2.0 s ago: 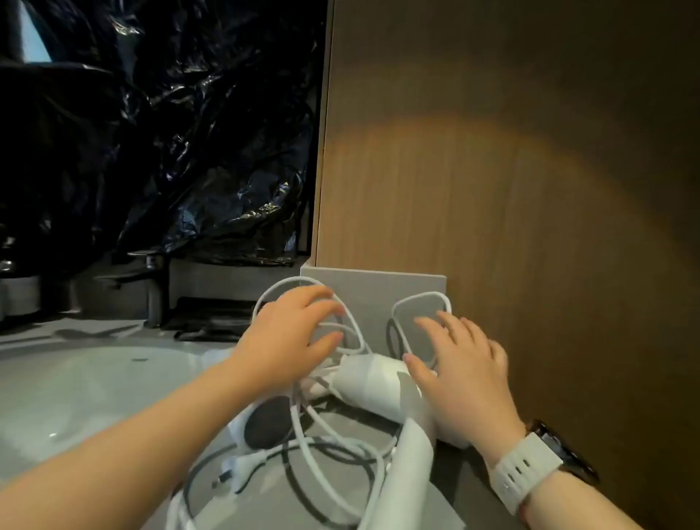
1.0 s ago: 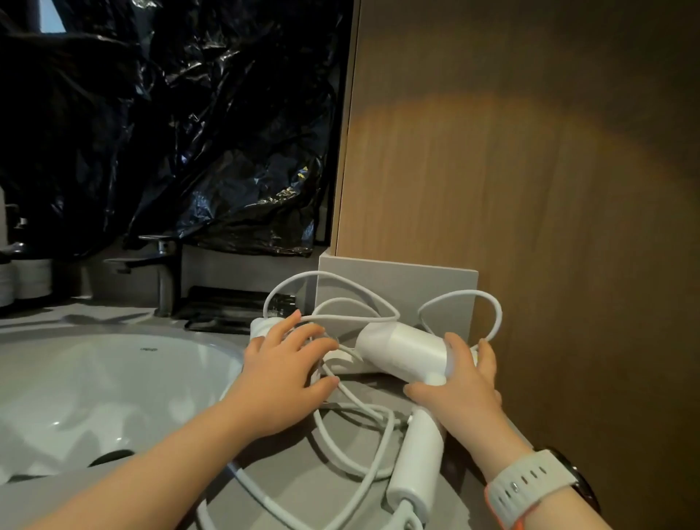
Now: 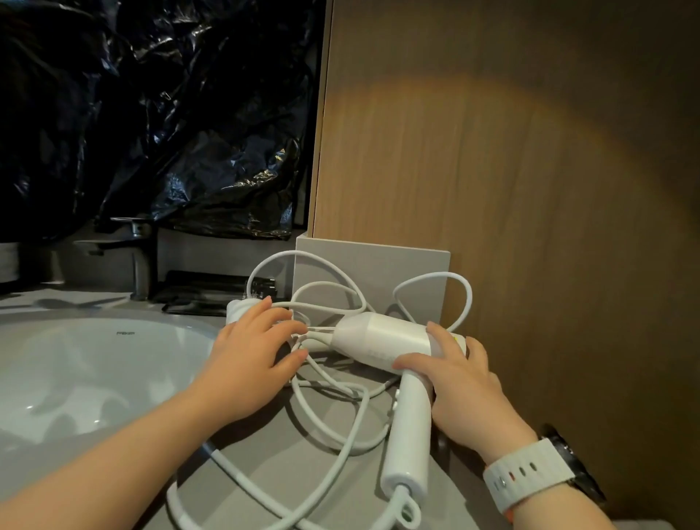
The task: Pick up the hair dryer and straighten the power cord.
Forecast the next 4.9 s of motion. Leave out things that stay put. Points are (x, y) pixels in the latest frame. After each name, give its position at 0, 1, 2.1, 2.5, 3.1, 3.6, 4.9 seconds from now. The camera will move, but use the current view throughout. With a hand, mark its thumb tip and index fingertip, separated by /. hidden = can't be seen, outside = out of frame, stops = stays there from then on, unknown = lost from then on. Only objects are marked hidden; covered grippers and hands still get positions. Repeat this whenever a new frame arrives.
white folding hair dryer: (400, 358) (396, 295) (341, 269) (256, 216) (238, 195) (287, 208) (274, 239)
white power cord: (345, 443) (346, 432) (281, 405) (270, 408) (303, 351) (363, 340) (344, 327)
left hand: (308, 348)/(312, 325) (299, 298)/(309, 284) (311, 304)/(324, 329) (271, 291)/(290, 293) (278, 283)/(270, 280) (286, 302)/(270, 288) (295, 323)/(302, 301)
right hand: (419, 388)/(388, 357) (385, 313)/(384, 278) (380, 299)/(372, 269) (315, 342)/(285, 352) (320, 348)/(328, 343) (405, 281)/(405, 321) (404, 278)/(387, 282)

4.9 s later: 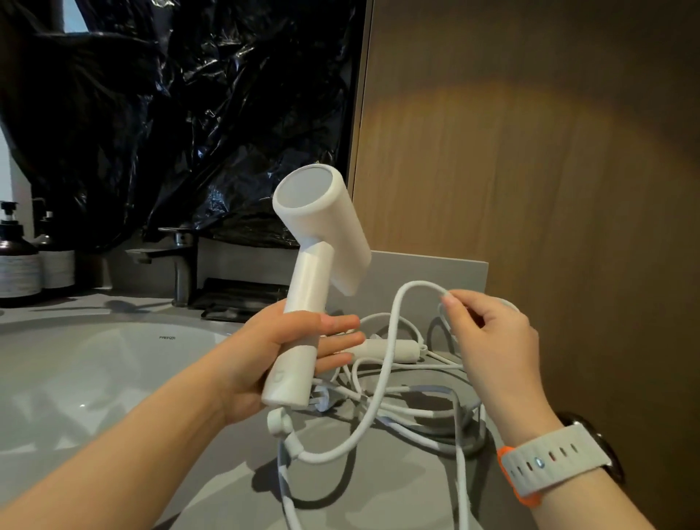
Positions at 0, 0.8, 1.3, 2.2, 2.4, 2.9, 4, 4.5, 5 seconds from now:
white folding hair dryer: (319, 249) (267, 232) (243, 220) (302, 225) (286, 218) (249, 215) (261, 219) (198, 186) (202, 194)
white power cord: (392, 339) (399, 290) (416, 271) (450, 204) (440, 184) (364, 215) (317, 309) (331, 320) (321, 367)
white hair dryer with dark grille: (339, 358) (339, 358) (339, 358) (339, 358) (339, 358) (317, 364) (341, 386) (347, 385) (347, 385)
left hand: (342, 333)/(345, 311) (310, 310)/(299, 300) (293, 297)/(276, 284) (319, 318)/(297, 290) (308, 308)/(289, 284) (299, 271)/(271, 268) (315, 295)/(283, 275) (265, 276)/(227, 247) (257, 271)/(225, 249)
right hand: (447, 289)/(429, 293) (479, 299)/(477, 299) (520, 281)/(532, 271) (470, 272)/(455, 274) (462, 259)/(447, 252) (339, 285)/(322, 282) (313, 328)/(312, 340) (350, 331)/(361, 333) (375, 340)/(381, 375)

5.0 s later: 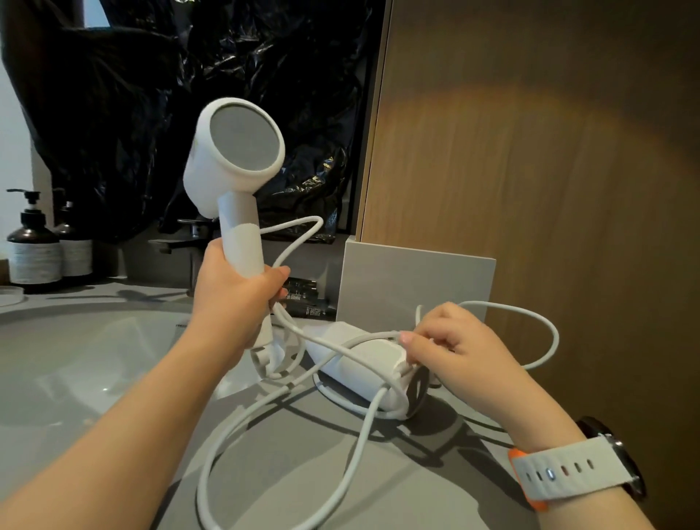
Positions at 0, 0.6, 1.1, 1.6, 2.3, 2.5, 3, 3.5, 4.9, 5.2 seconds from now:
white folding hair dryer: (234, 188) (210, 176) (284, 212) (287, 206) (332, 236) (319, 230) (273, 277) (214, 348) (126, 394) (126, 394)
white power cord: (345, 352) (333, 343) (337, 288) (352, 287) (377, 319) (377, 319) (361, 323) (362, 371) stops
left hand: (283, 262)/(253, 241) (260, 257)/(230, 234) (307, 315)/(289, 272) (304, 311)/(283, 259) (318, 329)/(313, 290) (316, 324)/(306, 290) (286, 337)/(284, 322) (251, 397)/(236, 397) (349, 415)/(339, 385) (326, 390)/(322, 380)
right hand: (396, 328)/(402, 360) (359, 358)/(359, 352) (354, 285)/(339, 287) (392, 290)/(378, 291) (412, 293)/(418, 319) (412, 304)/(410, 321) (410, 312)/(400, 336) (413, 337)/(403, 366) (385, 352)/(392, 369) (386, 349)/(387, 366)

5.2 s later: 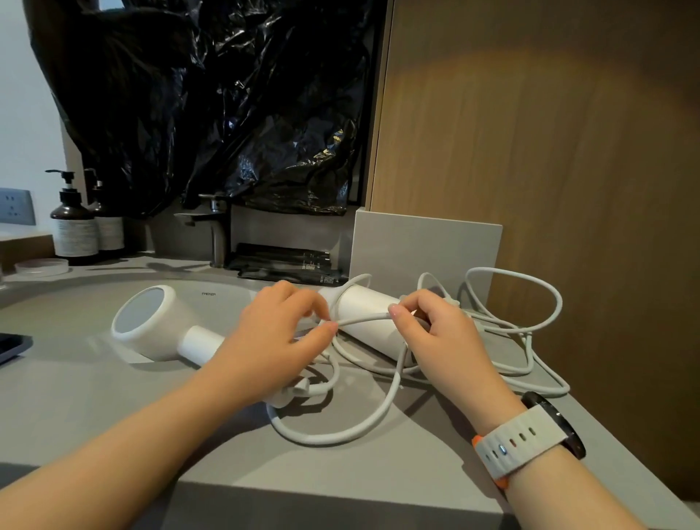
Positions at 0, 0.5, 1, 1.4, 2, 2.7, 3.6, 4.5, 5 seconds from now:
white folding hair dryer: (173, 331) (167, 332) (155, 320) (160, 330) (150, 336) (164, 337) (165, 339) (171, 332) (275, 315)
white power cord: (366, 319) (367, 315) (377, 242) (371, 254) (360, 251) (402, 262) (375, 257) (414, 222) (404, 250)
left hand: (336, 330)/(334, 326) (335, 421)/(290, 395) (328, 302)/(337, 241) (315, 286)/(323, 275) (297, 277)/(314, 261) (301, 265)/(317, 253) (304, 266)/(319, 250) (292, 247)/(299, 225) (297, 242)/(303, 225)
right hand: (391, 301)/(392, 316) (402, 301)/(395, 320) (410, 248)/(404, 233) (407, 257)/(402, 254) (328, 287)/(351, 303) (468, 221)/(445, 230) (386, 265)/(396, 257) (532, 213)/(501, 210) (433, 278)/(436, 256)

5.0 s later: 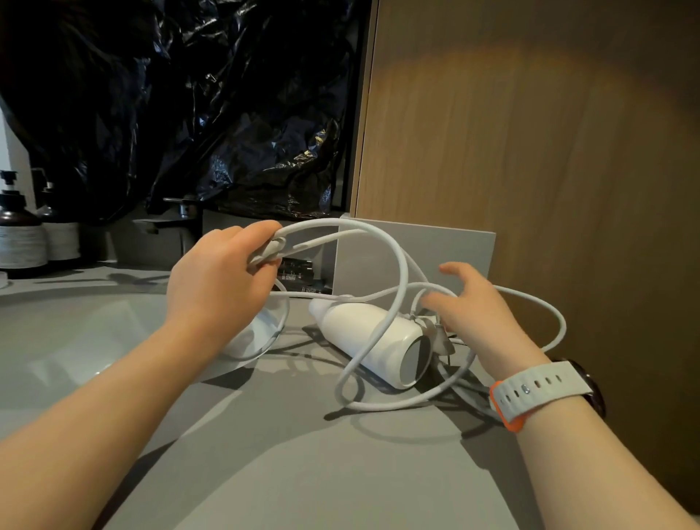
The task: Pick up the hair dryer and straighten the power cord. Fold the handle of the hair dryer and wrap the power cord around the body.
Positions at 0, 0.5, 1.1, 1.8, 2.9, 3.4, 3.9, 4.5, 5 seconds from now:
white folding hair dryer: (246, 339) (174, 335) (283, 307) (265, 332) (272, 328) (280, 312) (299, 203) (353, 204) (326, 177)
white power cord: (394, 262) (418, 234) (499, 344) (445, 417) (427, 416) (426, 408) (401, 284) (443, 142) (417, 224)
left hand: (271, 253)/(278, 234) (274, 220)/(294, 196) (414, 298)/(441, 288) (376, 403)/(400, 333) (263, 321)/(231, 314) (265, 285)/(239, 303) (278, 189)/(264, 221) (357, 183)/(348, 201) (330, 155)/(320, 170)
right hand: (427, 293)/(429, 267) (454, 241)/(457, 267) (529, 329)/(513, 312) (431, 367)/(428, 345) (375, 363)/(396, 380) (396, 345)/(408, 345) (454, 183)/(467, 159) (462, 145)/(456, 156) (472, 128)/(480, 99)

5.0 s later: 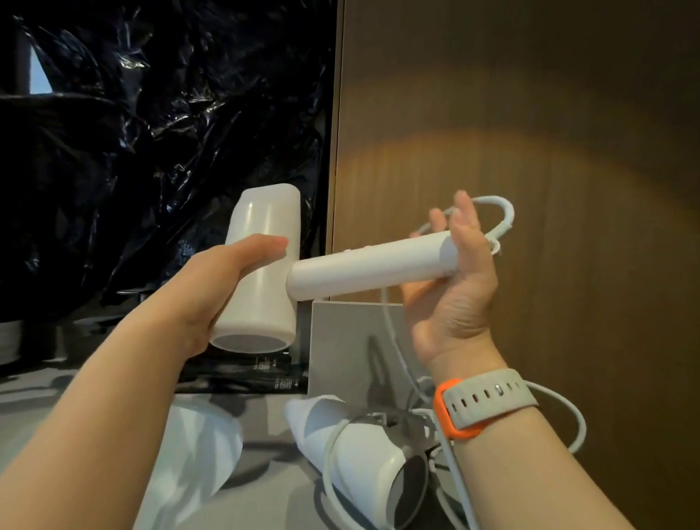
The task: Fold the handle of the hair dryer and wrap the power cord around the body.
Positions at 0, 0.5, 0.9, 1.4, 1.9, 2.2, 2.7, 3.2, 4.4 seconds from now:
white folding hair dryer: (284, 273) (319, 284) (327, 279) (338, 289) (351, 289) (349, 279) (348, 277) (345, 277) (357, 301)
white power cord: (392, 322) (474, 245) (514, 226) (523, 216) (535, 215) (539, 206) (511, 186) (502, 184) (422, 180)
left hand: (289, 249)/(282, 260) (331, 263)/(307, 259) (339, 256)/(307, 258) (337, 263)/(329, 264) (355, 266)/(324, 255) (357, 260)/(321, 241) (355, 257)/(319, 235) (346, 251)/(325, 235) (362, 285)/(350, 249)
right hand: (439, 219)/(445, 187) (459, 243)/(442, 264) (478, 227)/(457, 255) (449, 228)/(428, 258) (466, 230)/(442, 260) (475, 225)/(447, 253) (463, 221)/(438, 249) (439, 219)/(434, 245) (407, 247)/(413, 268)

